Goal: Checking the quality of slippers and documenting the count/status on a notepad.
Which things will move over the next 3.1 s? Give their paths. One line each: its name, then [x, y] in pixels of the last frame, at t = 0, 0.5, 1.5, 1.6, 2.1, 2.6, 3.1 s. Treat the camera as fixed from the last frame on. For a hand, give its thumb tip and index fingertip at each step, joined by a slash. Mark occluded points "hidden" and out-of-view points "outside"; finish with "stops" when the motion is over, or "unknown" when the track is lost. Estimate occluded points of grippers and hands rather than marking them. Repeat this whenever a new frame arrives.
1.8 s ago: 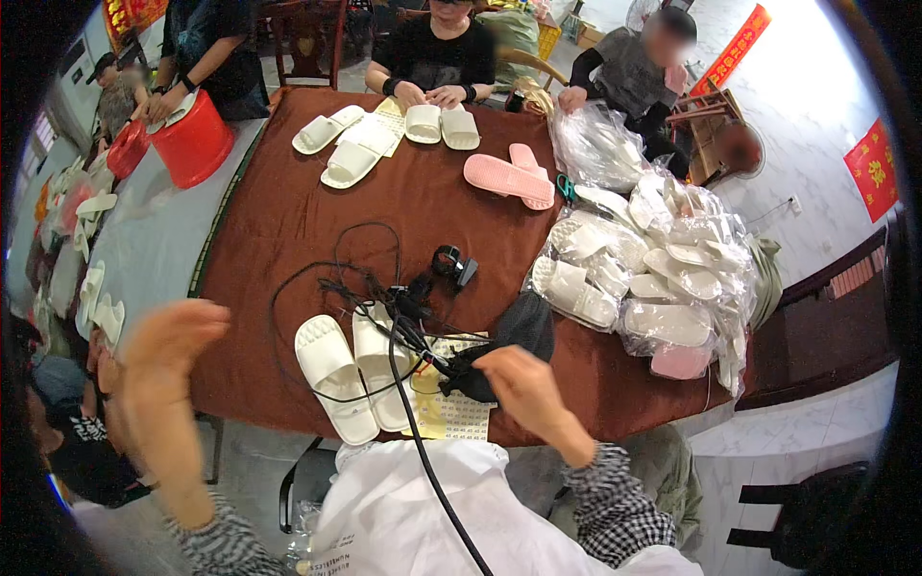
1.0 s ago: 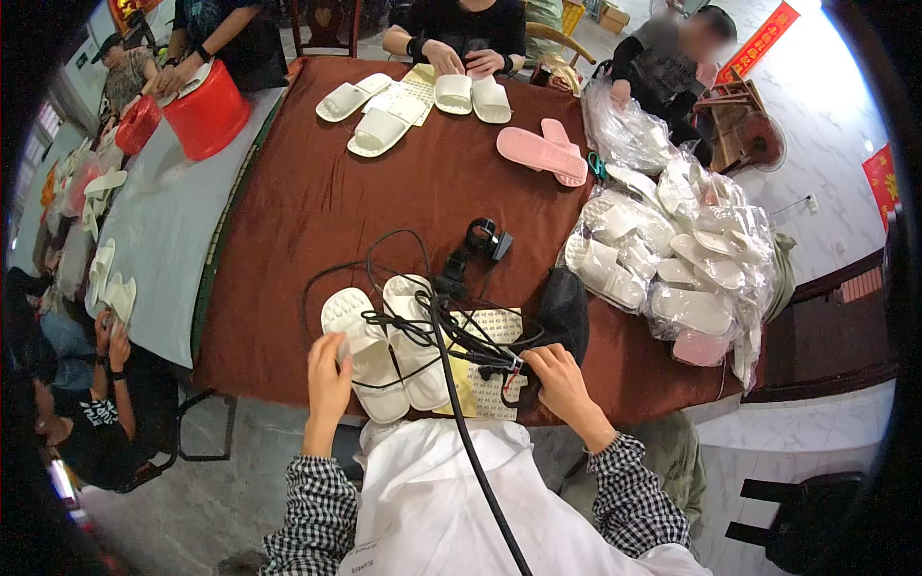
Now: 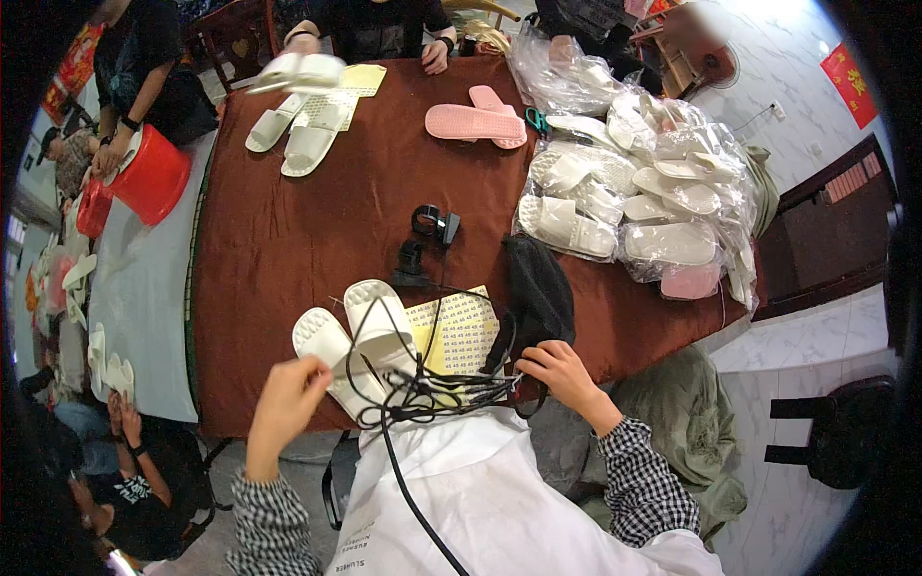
black wrist camera with strap: [434, 225] [434, 225] [474, 79] [443, 21] [200, 298] [230, 378] [230, 391]
bundle of black cables: [429, 395] [436, 425] [415, 448] stops
left hand: [328, 378]/[322, 377] [390, 473]/[386, 465] [434, 523]/[433, 507] [421, 512]/[416, 498] [229, 483]/[214, 466] [247, 376]/[196, 342] [238, 385]/[208, 358]
right hand: [540, 374]/[521, 361] [460, 366]/[436, 353] [457, 113]/[467, 68] [408, 59]/[411, 13] [209, 364]/[160, 250] [273, 412]/[211, 310] [256, 400]/[245, 368]

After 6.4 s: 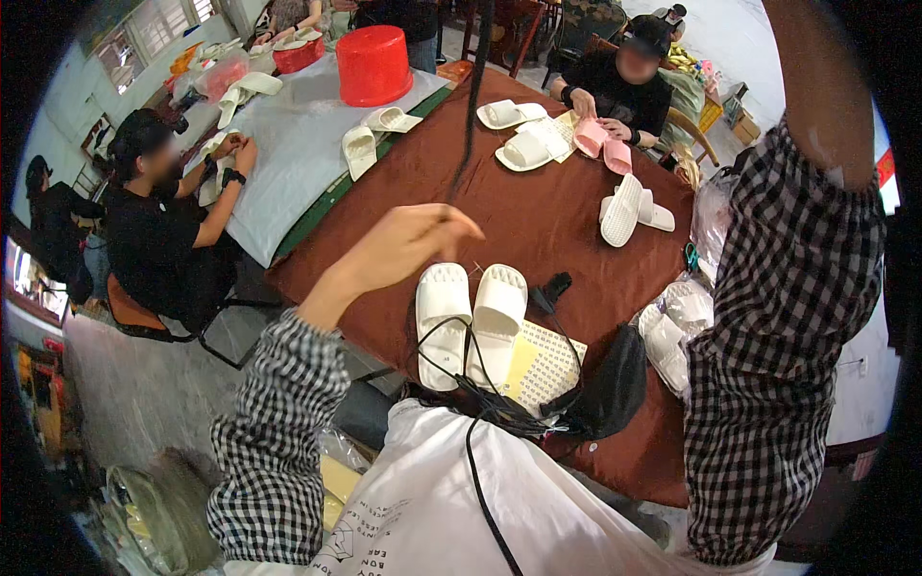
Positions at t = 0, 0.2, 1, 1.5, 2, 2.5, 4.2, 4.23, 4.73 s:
black wrist camera with strap: hidden hidden [378, 200] [363, 179] [331, 198] [392, 203] [469, 267] [466, 270] [435, 263]
left hand: [450, 227]/[463, 214] [267, 239]/[280, 241] [440, 271]/[436, 236] [351, 216]/[367, 198] [255, 203]/[279, 197] [367, 194]/[389, 158] [510, 320]/[532, 280] [520, 328]/[545, 285] [480, 246]/[403, 127]

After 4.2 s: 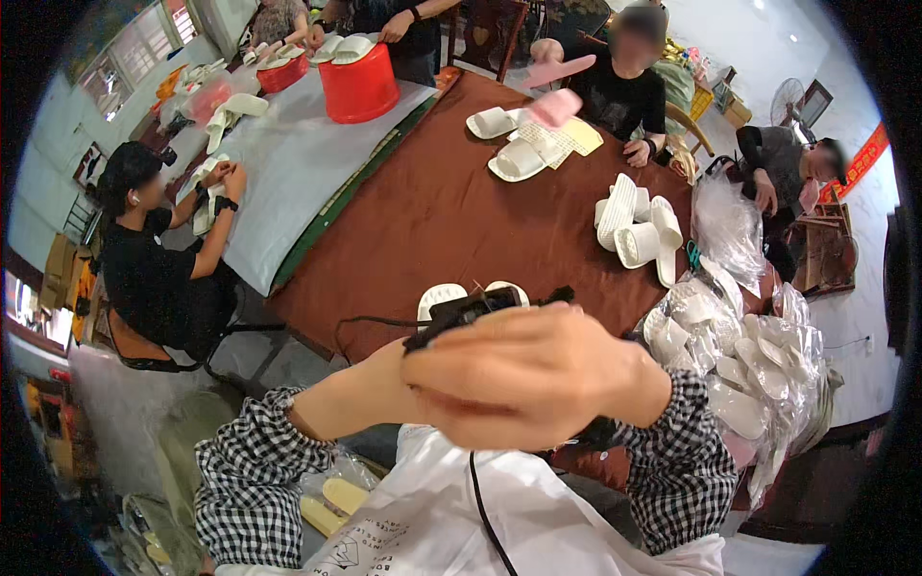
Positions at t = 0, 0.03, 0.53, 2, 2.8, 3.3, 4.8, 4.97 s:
black wrist camera with strap: [464, 314] [461, 316] [428, 315] [394, 354] hidden hidden hidden hidden
black wrist camera with strap: [558, 297] [558, 297] [558, 297] [558, 297] [558, 297] [558, 297] [775, 297] [773, 299]
bundle of black cables: [493, 435] [493, 435] [493, 435] [493, 435] [503, 422] [500, 426] [550, 442] [550, 442]
left hand: [510, 359]/[531, 315] [522, 366]/[544, 320] [474, 295]/[382, 171] [481, 130]/[519, 92] [420, 374]/[431, 359] [403, 400]/[415, 385] [739, 289]/[766, 189] [757, 251]/[778, 144]
right hand: [439, 410]/[430, 382] [437, 422]/[426, 392] [431, 360]/[449, 274] [410, 368]/[411, 324] unknown

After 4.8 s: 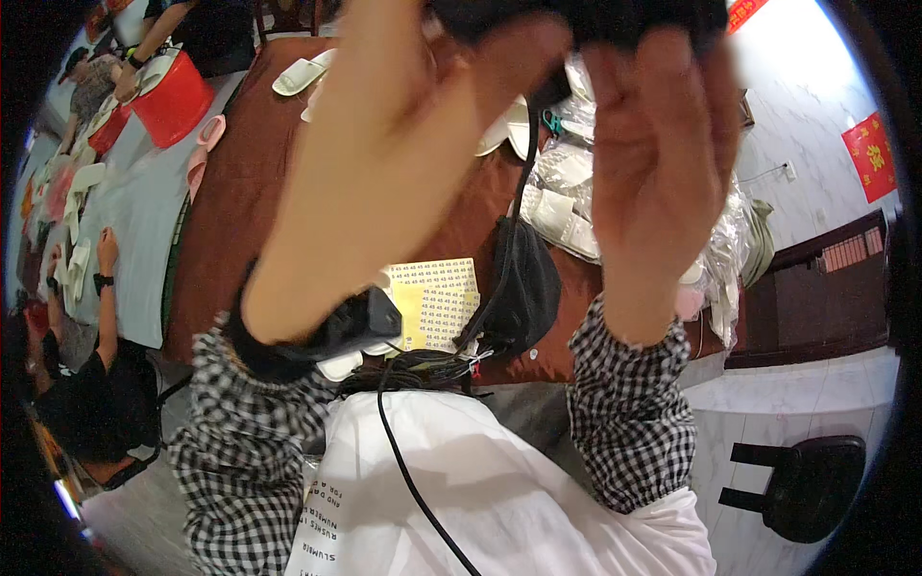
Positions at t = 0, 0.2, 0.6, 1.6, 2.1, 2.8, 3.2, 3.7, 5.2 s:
black wrist camera with strap: [576, 29] [575, 34] [572, 45] hidden hidden [537, 85] [414, 189] [388, 205] [382, 220]
bundle of black cables: [411, 370] [411, 370] [411, 370] [418, 402] [420, 423] [396, 382] [396, 382] [396, 382] hidden
left hand: [529, 64]/outside outside [593, 139]/outside [363, 371]/[372, 362] [413, 446]/[431, 421] [357, 237]/[356, 164] [423, 238]/[389, 121] [404, 250]/[382, 161] [396, 248]/[395, 223]
right hand: [671, 67]/outside [725, 3]/outside [589, 68]/[547, 17] [833, 339]/[836, 330] unknown

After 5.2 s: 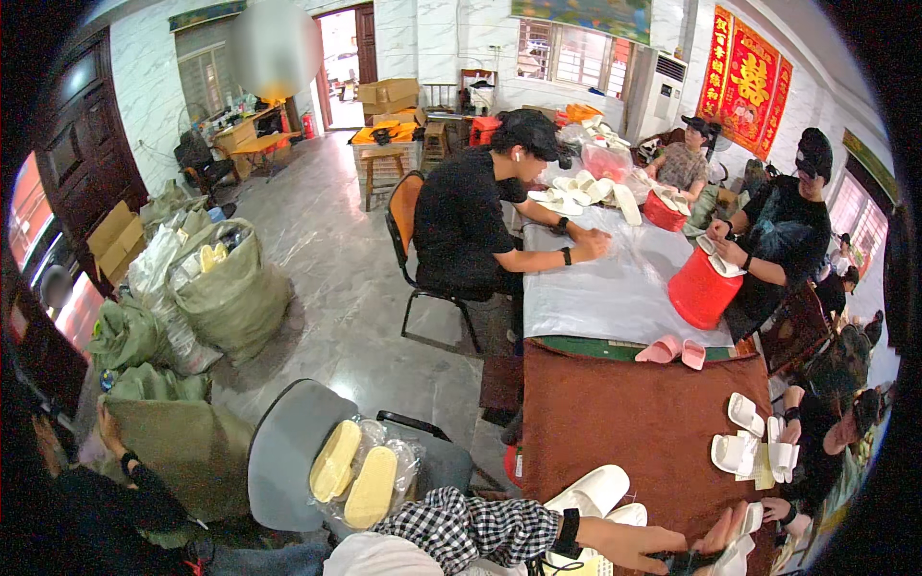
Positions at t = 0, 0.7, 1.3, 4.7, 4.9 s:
black wrist camera with strap: [683, 562] outside outside hidden hidden
left hand: [666, 573]/[673, 564] outside outside unknown
right hand: [731, 518]/[739, 482] [673, 544]/[729, 524] [683, 511]/[731, 496] outside outside

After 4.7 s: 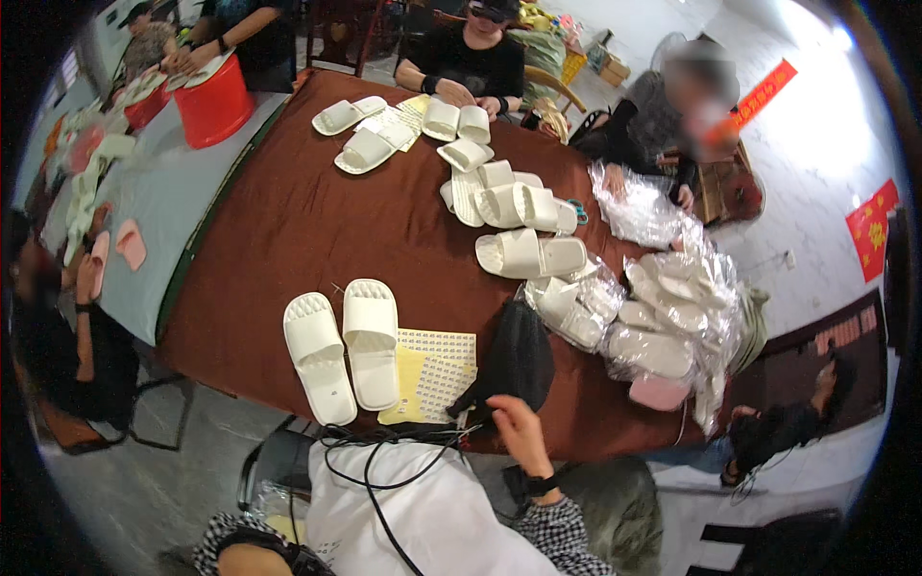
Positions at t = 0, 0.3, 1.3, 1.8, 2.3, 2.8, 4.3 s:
black pouch: [514, 360] [522, 363] [539, 351] [543, 354] [535, 354] [528, 345] [511, 355]
yellow sticker sheet: [429, 376] [429, 376] [438, 381] [440, 381] [447, 373] [459, 370] [460, 349]
white slipper: [318, 357] [318, 357] [318, 357] [318, 357] [318, 357] [318, 357] [317, 338]
right hand: [498, 413]/[495, 400] [528, 409]/[545, 398] [533, 378]/[539, 371] [520, 382]/[530, 371] [528, 352]/[533, 343] [508, 356]/[505, 348] [397, 353]/[398, 316]

